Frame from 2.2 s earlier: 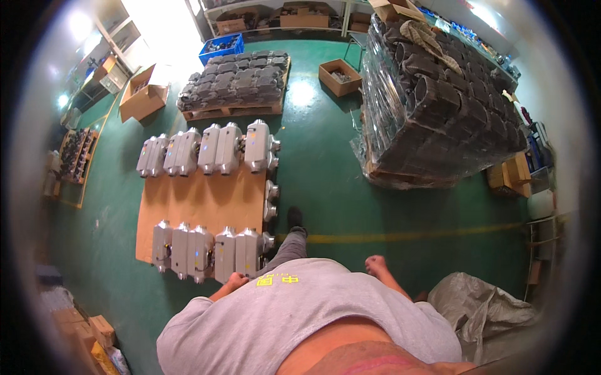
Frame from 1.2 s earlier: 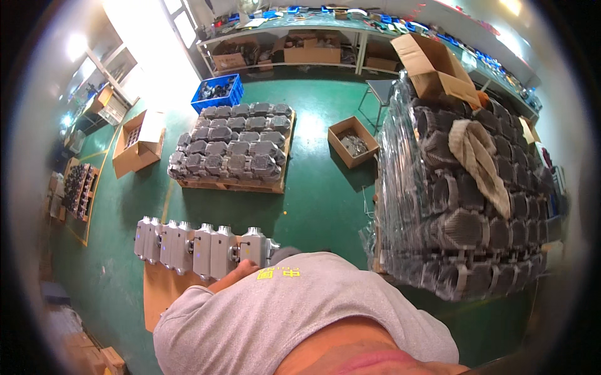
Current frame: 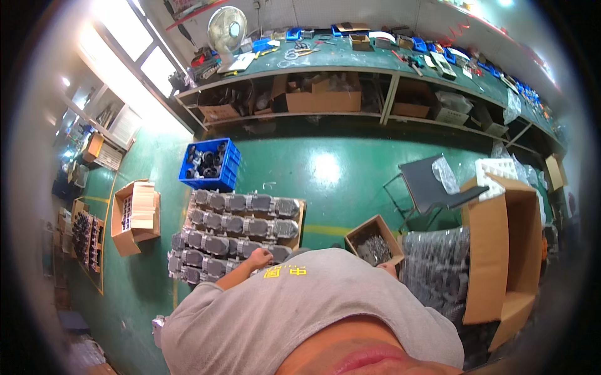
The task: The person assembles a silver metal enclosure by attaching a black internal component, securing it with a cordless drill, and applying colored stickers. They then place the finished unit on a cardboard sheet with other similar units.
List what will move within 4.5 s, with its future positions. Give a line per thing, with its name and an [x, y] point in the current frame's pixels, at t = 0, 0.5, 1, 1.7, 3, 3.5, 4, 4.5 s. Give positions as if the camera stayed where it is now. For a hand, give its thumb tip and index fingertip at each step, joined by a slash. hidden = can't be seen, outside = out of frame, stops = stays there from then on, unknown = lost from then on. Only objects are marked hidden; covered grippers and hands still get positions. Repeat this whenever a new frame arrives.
gray ring gasket: [285, 64] [285, 64] [285, 64] [285, 64] [289, 68] [290, 71] [289, 60] [292, 54]
left hand: [270, 257]/[269, 259] [267, 212]/[265, 216] [288, 103]/[287, 103] [285, 70]/[279, 67] [284, 69]/[282, 69] [285, 71]/[283, 72] [288, 62]/[288, 61] [293, 58]/[294, 56]
right hand: [378, 267]/[377, 270] [377, 197]/[375, 200] [375, 164]/[375, 167] [370, 91]/[370, 93] [363, 99]/[363, 102] [349, 75]/[350, 78] [355, 84]/[356, 88] [353, 83]/[354, 86]

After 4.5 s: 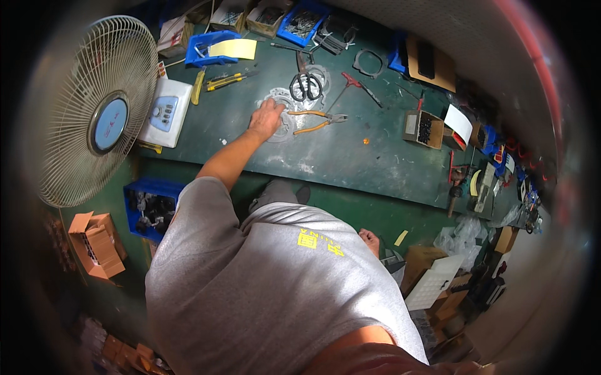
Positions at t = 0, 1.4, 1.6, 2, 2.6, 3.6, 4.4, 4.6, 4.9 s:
gray ring gasket: [278, 109] [276, 79] [276, 79] [276, 79] [276, 79] hidden hidden hidden hidden
orange-handled pliers: [320, 120] [327, 103] [331, 98] [329, 91] stops
left hand: [278, 117]/[281, 107] [314, 111]/[314, 107] [321, 104]/[319, 101] [356, 136]/[355, 129] [367, 156]/[365, 153] [338, 112]/[332, 107] [461, 152]/[458, 149] [483, 145]/[477, 134] [430, 146]/[421, 150]
right hand: [360, 232]/[360, 230] [345, 245]/[344, 242] [347, 245]/[346, 242] [360, 247]/[359, 245] [406, 245]/[406, 243] [401, 240]/[400, 239] [423, 230]/[420, 229] [427, 234]/[424, 233] [422, 237]/[420, 236]

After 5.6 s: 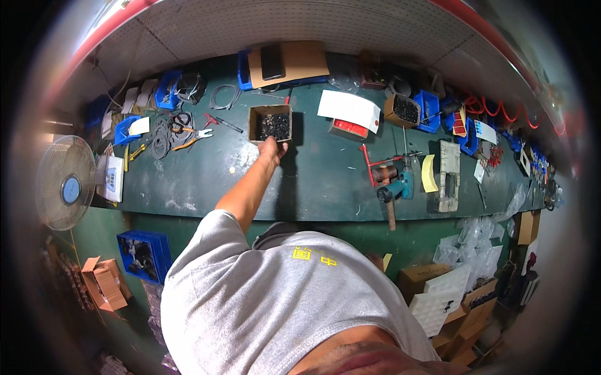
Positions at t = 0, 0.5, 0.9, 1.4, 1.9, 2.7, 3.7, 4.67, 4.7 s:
small cardboard box of black screws: [270, 125] [239, 113] stops
wooden-handled mallet: [388, 197] [388, 200] [387, 196] [382, 194] [386, 200] [336, 215] [293, 173] [301, 171] [301, 171]
teal cordless drill: [402, 185] [402, 185] [402, 185] [402, 178] [395, 180] [343, 192] [286, 151] [297, 143] [297, 143]
red T-handle wrench: [369, 165] [369, 165] [369, 165] [364, 156] [357, 171] [298, 189] [288, 105] [304, 107] [304, 107]
white foam block with cutout: [449, 176] [449, 176] [449, 176] [449, 176] [449, 176] [449, 176] [449, 176] [433, 174] [434, 172]
left hand: [273, 136]/[276, 135] [250, 129]/[260, 135] [336, 184]/[332, 176] [390, 189]/[384, 154] [388, 191]/[376, 159] [326, 207]/[323, 181] [270, 168]/[265, 147] [391, 164]/[382, 151] [394, 160]/[385, 147]
right hand: [366, 255]/[364, 256] [390, 232]/[392, 230] [386, 222]/[393, 217] [378, 218]/[385, 211] [382, 226]/[386, 222] [347, 234]/[349, 229] [303, 183]/[302, 172] [442, 187]/[446, 186] [442, 187]/[445, 186]

